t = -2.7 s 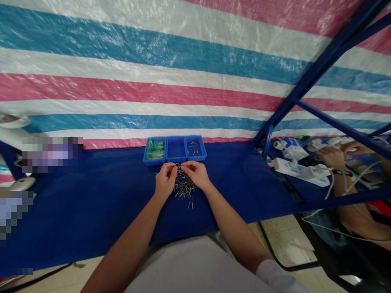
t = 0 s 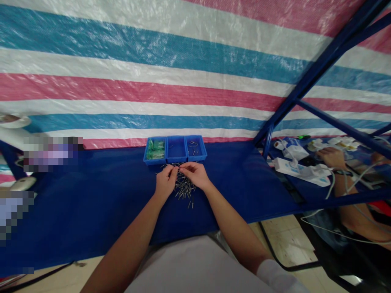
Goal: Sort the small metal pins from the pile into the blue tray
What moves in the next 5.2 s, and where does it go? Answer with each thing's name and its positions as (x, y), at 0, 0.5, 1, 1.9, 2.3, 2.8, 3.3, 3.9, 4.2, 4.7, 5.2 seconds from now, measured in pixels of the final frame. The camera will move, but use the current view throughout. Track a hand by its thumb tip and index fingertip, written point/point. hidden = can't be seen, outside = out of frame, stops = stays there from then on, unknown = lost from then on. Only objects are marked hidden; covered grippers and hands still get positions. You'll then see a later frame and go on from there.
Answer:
left hand: (176, 169)/(176, 176) (176, 169)/(176, 177) (178, 168)/(177, 168) (176, 168)/(176, 176) (178, 168)/(178, 166) (177, 168)/(177, 170) (176, 168)/(176, 176) (179, 169)/(179, 165) (178, 169)/(179, 167) (176, 169)/(176, 177) (175, 168)/(176, 179)

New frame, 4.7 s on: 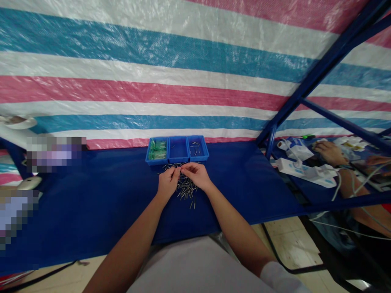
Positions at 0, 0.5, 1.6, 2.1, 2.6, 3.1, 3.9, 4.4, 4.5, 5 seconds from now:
left hand: (179, 169)/(179, 177) (178, 168)/(178, 179) (177, 167)/(178, 167) (177, 167)/(178, 174) (177, 168)/(178, 176) (182, 169)/(182, 166) (182, 169)/(182, 167) stops

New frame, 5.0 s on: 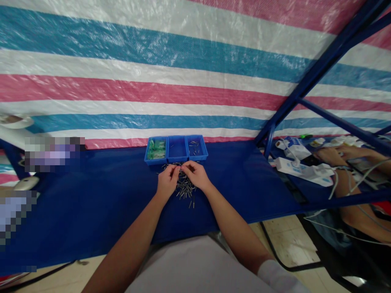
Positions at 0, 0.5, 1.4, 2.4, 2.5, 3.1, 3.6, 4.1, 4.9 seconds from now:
small metal pin: hidden hidden hidden hidden hidden hidden hidden (191, 166) (182, 165)
right hand: (182, 167)/(181, 169) (182, 167)/(181, 172) (200, 152)/(196, 165) (193, 165)/(192, 163) (193, 166)/(192, 165) (192, 166)/(193, 166) (193, 167)/(193, 168) (193, 166)/(191, 165) (185, 165)/(186, 164)

